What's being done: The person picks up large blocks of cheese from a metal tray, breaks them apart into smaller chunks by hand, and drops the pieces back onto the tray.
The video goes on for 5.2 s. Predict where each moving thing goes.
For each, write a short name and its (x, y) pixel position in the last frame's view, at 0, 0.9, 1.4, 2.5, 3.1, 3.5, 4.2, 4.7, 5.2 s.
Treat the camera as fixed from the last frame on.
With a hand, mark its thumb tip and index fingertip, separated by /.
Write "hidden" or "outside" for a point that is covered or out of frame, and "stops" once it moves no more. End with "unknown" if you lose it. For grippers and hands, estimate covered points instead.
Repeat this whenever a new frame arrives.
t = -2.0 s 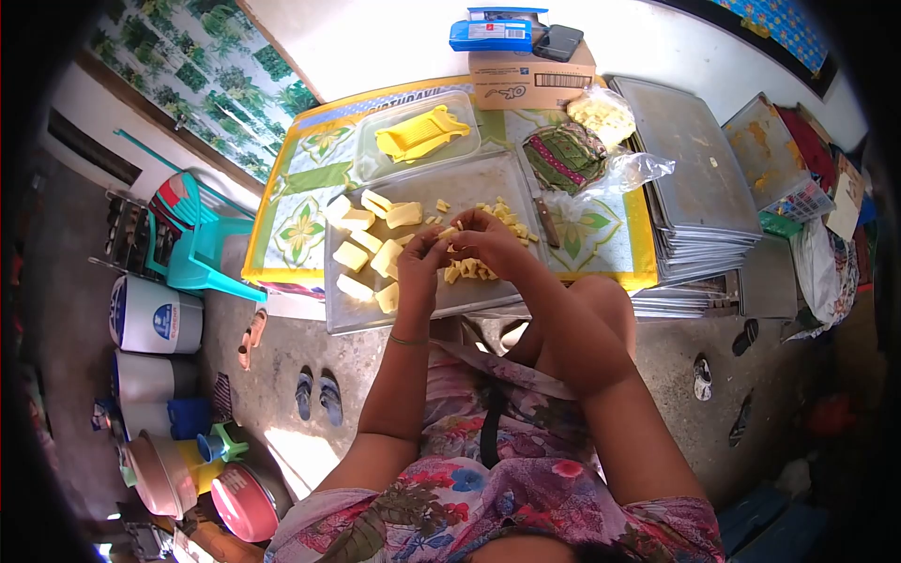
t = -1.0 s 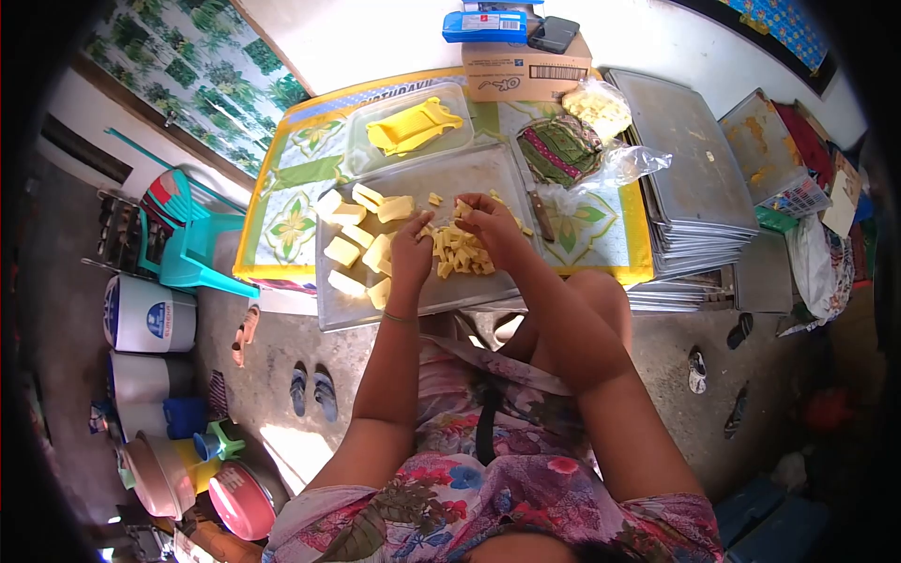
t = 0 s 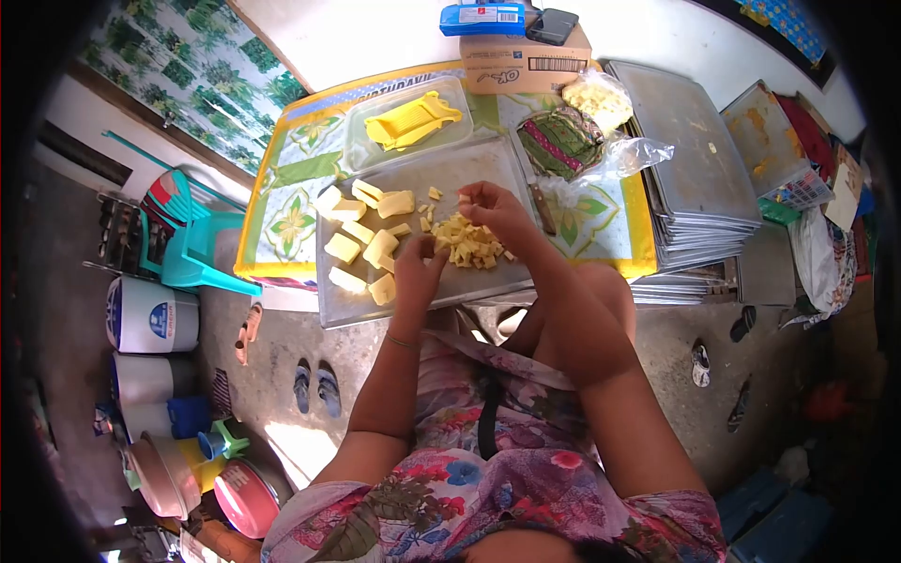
pale yellow cheese block: (381, 289) (386, 283) (388, 289) (448, 221) (440, 227) (438, 247) (433, 243) (434, 234) (440, 233)
left hand: (446, 250)/(433, 240) (401, 286)/(382, 270) (398, 301)/(379, 273) (440, 227)/(438, 210) (430, 232)/(429, 214) (424, 229)/(433, 224) (424, 226)/(431, 228) (436, 228)/(436, 230) (431, 227)/(441, 229)
right hand: (463, 207)/(459, 194) (466, 204)/(465, 196) (457, 222)/(455, 213) (455, 217)/(450, 210) (457, 209)/(448, 210) (447, 226)/(444, 217) (453, 218)/(446, 209) (451, 223)/(447, 210) (447, 226)/(450, 215)

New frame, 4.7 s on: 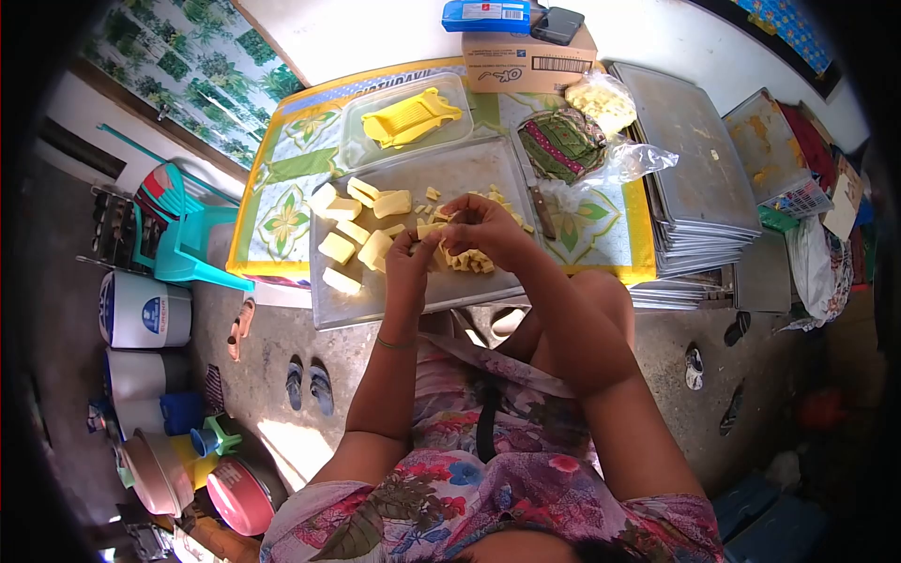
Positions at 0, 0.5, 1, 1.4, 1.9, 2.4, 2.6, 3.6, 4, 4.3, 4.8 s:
pale yellow cheese block: (432, 239) (438, 239) (434, 239) (437, 241) (440, 257) (415, 235) (411, 225) (438, 233) stops
left hand: (434, 233)/(434, 234) (429, 231)/(439, 233) (430, 232)/(438, 237) (429, 231)/(431, 232) (430, 238)/(437, 234) (430, 227)/(423, 226) (427, 216)/(423, 220) (428, 234)/(428, 216) (425, 233)/(426, 214) (431, 236)/(431, 214) (424, 233)/(424, 215)
right hand: (450, 229)/(446, 214) (446, 230)/(449, 219) (449, 222)/(445, 213) (452, 221)/(445, 217) (446, 235)/(443, 218) (458, 202)/(454, 200) (456, 210)/(455, 198) (450, 225)/(442, 214) (446, 229)/(438, 210) (450, 228)/(445, 212) (451, 223)/(441, 204)

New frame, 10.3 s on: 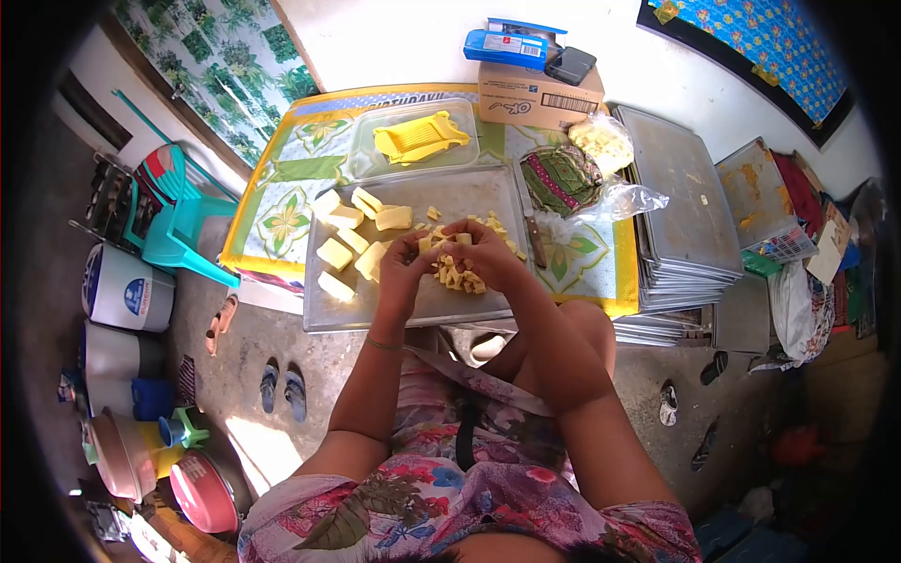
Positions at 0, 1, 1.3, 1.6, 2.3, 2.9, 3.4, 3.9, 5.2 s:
pale yellow cheese block: (438, 245) (441, 247) (441, 246) (442, 247) (442, 248) (434, 245) (438, 245) (453, 231) (440, 235)
right hand: (448, 246)/(446, 233) (455, 234)/(455, 230) (448, 248)/(451, 239) (452, 242)/(451, 232) (451, 247)/(449, 235) (452, 233)/(450, 228) (456, 243)/(452, 225) (459, 245)/(459, 218) (448, 246)/(446, 220)

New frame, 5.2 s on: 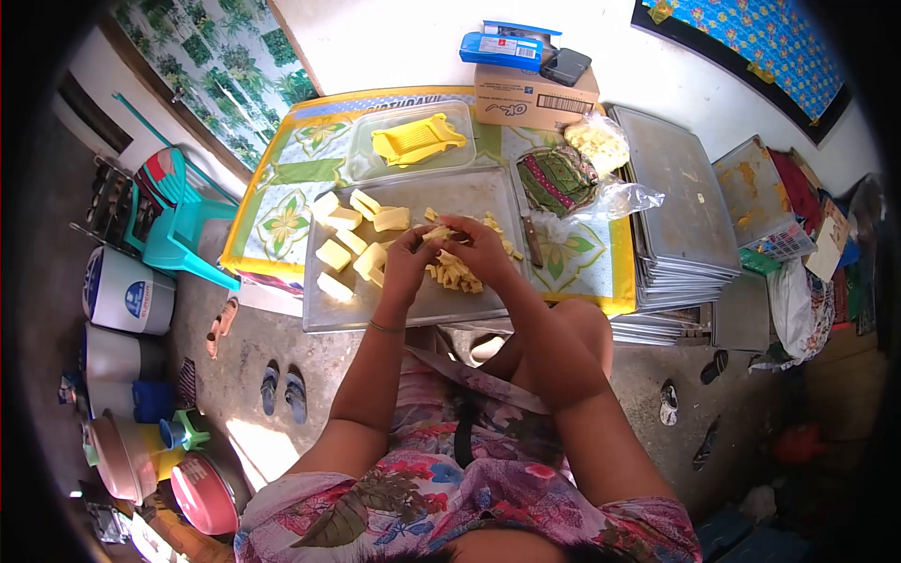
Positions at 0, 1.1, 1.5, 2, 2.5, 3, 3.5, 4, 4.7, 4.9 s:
right hand: (444, 246)/(443, 220) (446, 241)/(445, 228) (448, 240)/(445, 228) (451, 237)/(452, 231) (448, 239)/(449, 230) (446, 243)/(446, 233) (444, 252)/(443, 236) (448, 234)/(450, 224) (458, 226)/(455, 221) (449, 236)/(450, 223)

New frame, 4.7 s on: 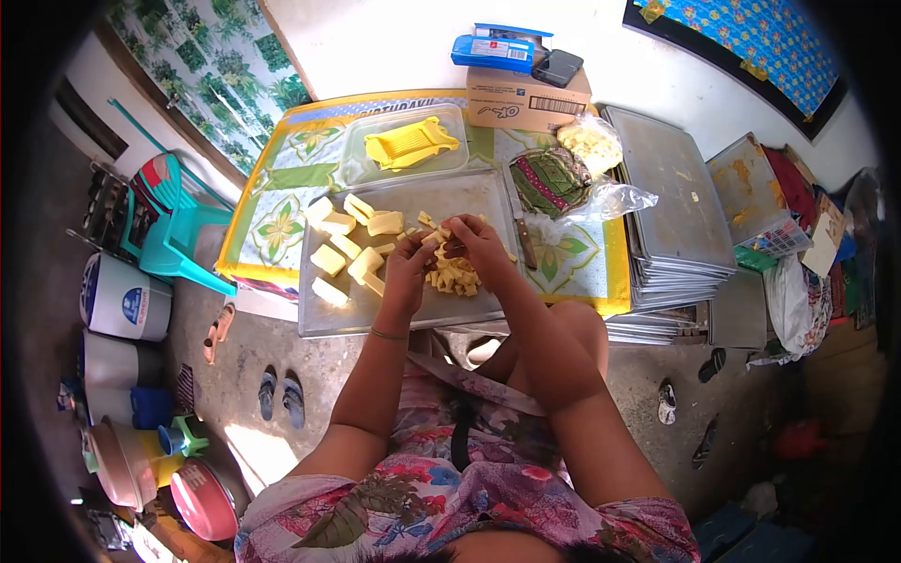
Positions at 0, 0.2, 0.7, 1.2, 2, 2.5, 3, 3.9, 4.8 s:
left hand: (432, 244)/(433, 234) (434, 246)/(435, 236) (432, 245)/(435, 236) (433, 245)/(438, 235) (431, 246)/(433, 239) (428, 239)/(426, 237) (413, 245)/(421, 228) (429, 245)/(425, 234) (426, 248)/(427, 238)
right hand: (451, 229)/(447, 224) (442, 239)/(443, 227) (452, 227)/(449, 221) (451, 234)/(449, 226) (447, 240)/(443, 229) (458, 230)/(451, 223) (437, 256)/(435, 237) (446, 240)/(446, 227) (442, 241)/(439, 235)

